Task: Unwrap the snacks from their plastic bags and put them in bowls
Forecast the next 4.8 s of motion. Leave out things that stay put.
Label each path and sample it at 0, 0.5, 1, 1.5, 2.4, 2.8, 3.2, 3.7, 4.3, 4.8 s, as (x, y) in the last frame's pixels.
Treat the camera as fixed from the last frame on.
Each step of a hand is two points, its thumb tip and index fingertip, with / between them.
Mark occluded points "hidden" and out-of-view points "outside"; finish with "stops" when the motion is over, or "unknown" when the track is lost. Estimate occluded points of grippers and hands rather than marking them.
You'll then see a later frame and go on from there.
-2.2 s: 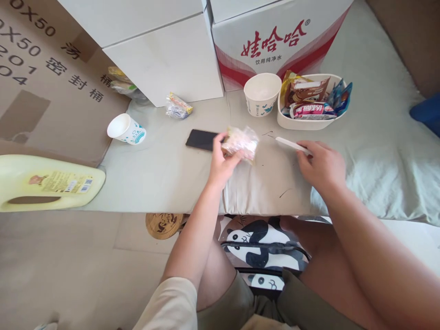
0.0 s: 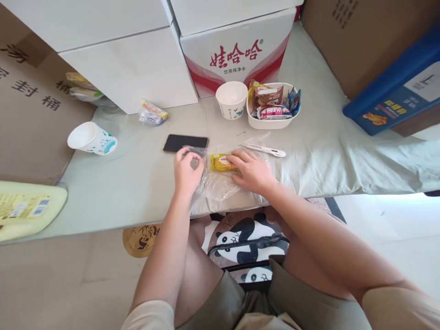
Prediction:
yellow snack packet: (224, 162) (250, 160) (288, 75) (284, 96) stops
clear plastic wrap: (225, 181) (231, 173) (239, 165) (237, 170) (231, 182) (236, 177) (236, 181) (223, 184) (227, 172) (229, 170)
left hand: (203, 162)/(200, 162) (211, 163)/(213, 160) (214, 163)/(216, 164) (214, 163)/(216, 163) (207, 184)/(210, 171) (198, 164)/(197, 168) (199, 153)/(197, 160) (180, 144)/(204, 149) (214, 164)/(212, 160) (217, 169)/(217, 166)
right hand: (236, 174)/(226, 160) (260, 165)/(252, 149) (289, 75)/(293, 85) (270, 88)/(290, 89) (255, 170)/(251, 174) (270, 159)/(272, 158) (280, 148)/(282, 140) (230, 179)/(239, 180) (242, 160)/(244, 159) (248, 148)/(250, 149)

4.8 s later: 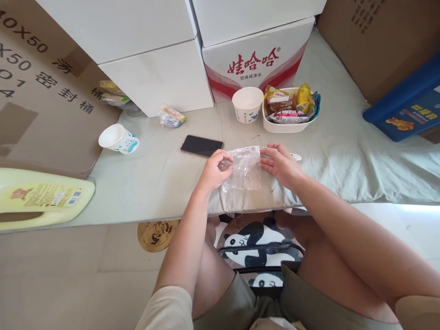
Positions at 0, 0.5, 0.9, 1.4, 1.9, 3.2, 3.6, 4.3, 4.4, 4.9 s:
clear plastic wrap: (243, 170) (248, 160) (247, 160) (247, 163) (251, 161) (247, 103) stops
clear plastic wrap: (171, 117) (171, 117) (171, 117) (171, 117) (171, 117) (168, 115) (192, 130) (242, 160) (241, 158) (245, 159)
blue snack packet: (170, 120) (170, 120) (170, 120) (170, 120) (170, 120) (168, 118) (191, 133) (239, 164) (239, 163) (240, 157)
yellow snack bar: (175, 113) (175, 113) (175, 113) (175, 113) (175, 113) (172, 111) (196, 126) (247, 157) (244, 156) (247, 167)
left hand: (232, 168)/(232, 166) (238, 164)/(238, 157) (232, 158)/(233, 154) (229, 162)/(223, 158) (252, 159)/(245, 155) (169, 120)/(159, 110) unknown
right hand: (263, 149)/(265, 149) (254, 162)/(253, 156) (256, 162)/(254, 156) (262, 160)/(268, 153) (257, 159)/(254, 161) (231, 163)/(227, 169) (227, 164)/(223, 169) (249, 158)/(251, 160) (245, 158)/(246, 159) (246, 156)/(248, 145)

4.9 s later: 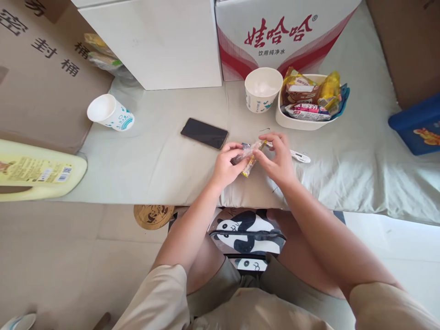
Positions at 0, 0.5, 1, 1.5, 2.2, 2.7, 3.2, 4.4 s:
white utility knife: (296, 155) (296, 155) (296, 155) (283, 149) (274, 156) (302, 148) stops
clear plastic wrap: (250, 155) (246, 150) (240, 145) (235, 148) (238, 150) (250, 157) (267, 156) (262, 185)
blue snack packet: (245, 152) (249, 144) (243, 142) (237, 144) (239, 146) (252, 152) (260, 152) (259, 155)
yellow snack bar: (251, 163) (244, 160) (232, 154) (238, 158) (240, 159) (249, 165) (267, 163) (266, 164)
left hand: (249, 159)/(247, 158) (245, 154)/(234, 134) (248, 152)/(235, 141) (237, 152)/(227, 140) (237, 154)/(228, 138) (240, 153)/(236, 152) (238, 147)/(229, 135) (262, 166)/(251, 161)
right hand: (253, 153)/(257, 140) (255, 152)/(256, 152) (246, 160)/(242, 153) (287, 154)/(285, 151) (282, 158)/(272, 154) (264, 165)/(260, 150) (309, 152)/(307, 135) (271, 170)/(261, 153)

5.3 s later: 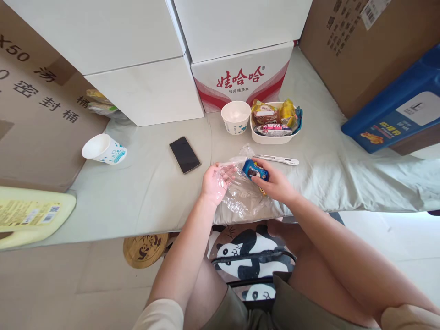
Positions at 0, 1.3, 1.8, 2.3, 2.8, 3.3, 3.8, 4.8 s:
clear plastic wrap: (239, 188) (238, 181) (239, 184) (234, 191) (244, 200) (247, 197) (235, 191) (234, 192)
blue snack packet: (255, 171) (283, 92) (269, 112) (273, 110) stops
yellow snack bar: (262, 186) (277, 120) stops
left hand: (221, 167)/(219, 167) (208, 167)/(206, 167) (211, 162)/(208, 162) (209, 168)/(207, 165) (233, 184)/(235, 179) (231, 187)/(235, 183) (216, 191)/(217, 183) (199, 173)/(194, 179)
right hand: (252, 177)/(249, 159) (284, 96)/(281, 92) (269, 101)/(275, 107) (246, 191)/(238, 176) (258, 188)/(242, 182) (258, 190)/(244, 178) (257, 193)/(251, 178) (268, 179)/(275, 180)

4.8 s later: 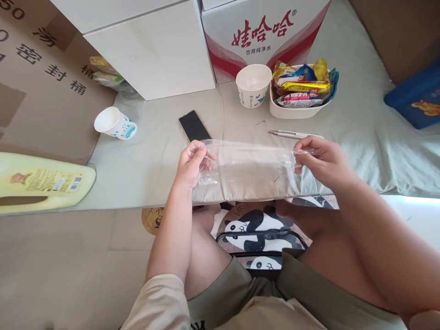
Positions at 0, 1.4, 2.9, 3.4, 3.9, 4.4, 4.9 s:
clear plastic wrap: (247, 167) (251, 159) (248, 151) (266, 122) (246, 58) hidden hidden
left hand: (211, 146)/(205, 153) (236, 153)/(236, 150) (231, 147)/(220, 149) (271, 132)/(260, 129) (242, 67)/(241, 65) (253, 75)/(254, 73) (255, 101)/(251, 95)
right hand: (288, 153)/(295, 155) (269, 151)/(262, 148) (268, 144)/(264, 143) (271, 131)/(272, 135) (279, 119)/(272, 125) (283, 116)/(276, 118) (307, 117)/(297, 112)

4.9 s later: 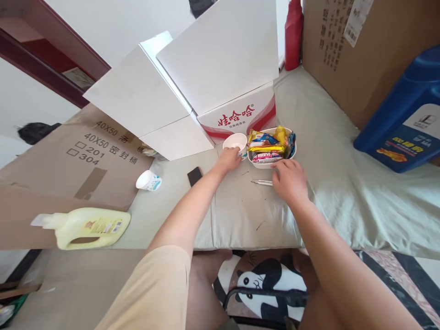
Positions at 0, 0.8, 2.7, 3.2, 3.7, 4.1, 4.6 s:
yellow snack packet: (281, 136) (313, 130) hidden hidden hidden hidden hidden
blue snack packet: (263, 140) (292, 139) hidden hidden hidden hidden hidden
yellow snack bar: (267, 148) (303, 148) hidden hidden hidden hidden hidden
white oval snack tub: (271, 149) (302, 151) hidden hidden hidden hidden hidden
clear plastic bowl: (155, 154) (155, 154) (155, 154) (153, 160) (150, 178) (156, 168) (206, 168)
bunch of wrapped snacks: (147, 151) (147, 151) (147, 151) (144, 158) (137, 176) (154, 178) (154, 178)
left hand: (238, 158)/(237, 153) (238, 162)/(241, 153) (193, 204)/(197, 200) (189, 202)/(190, 202) (185, 207)/(188, 206) (189, 205)/(191, 204) (193, 200)/(194, 201)
right hand: (275, 172)/(268, 167) (309, 172)/(313, 165) (155, 169)/(154, 166) (151, 166)/(151, 163) (149, 179)/(148, 176) (154, 161)/(155, 164) (206, 174)/(214, 178)

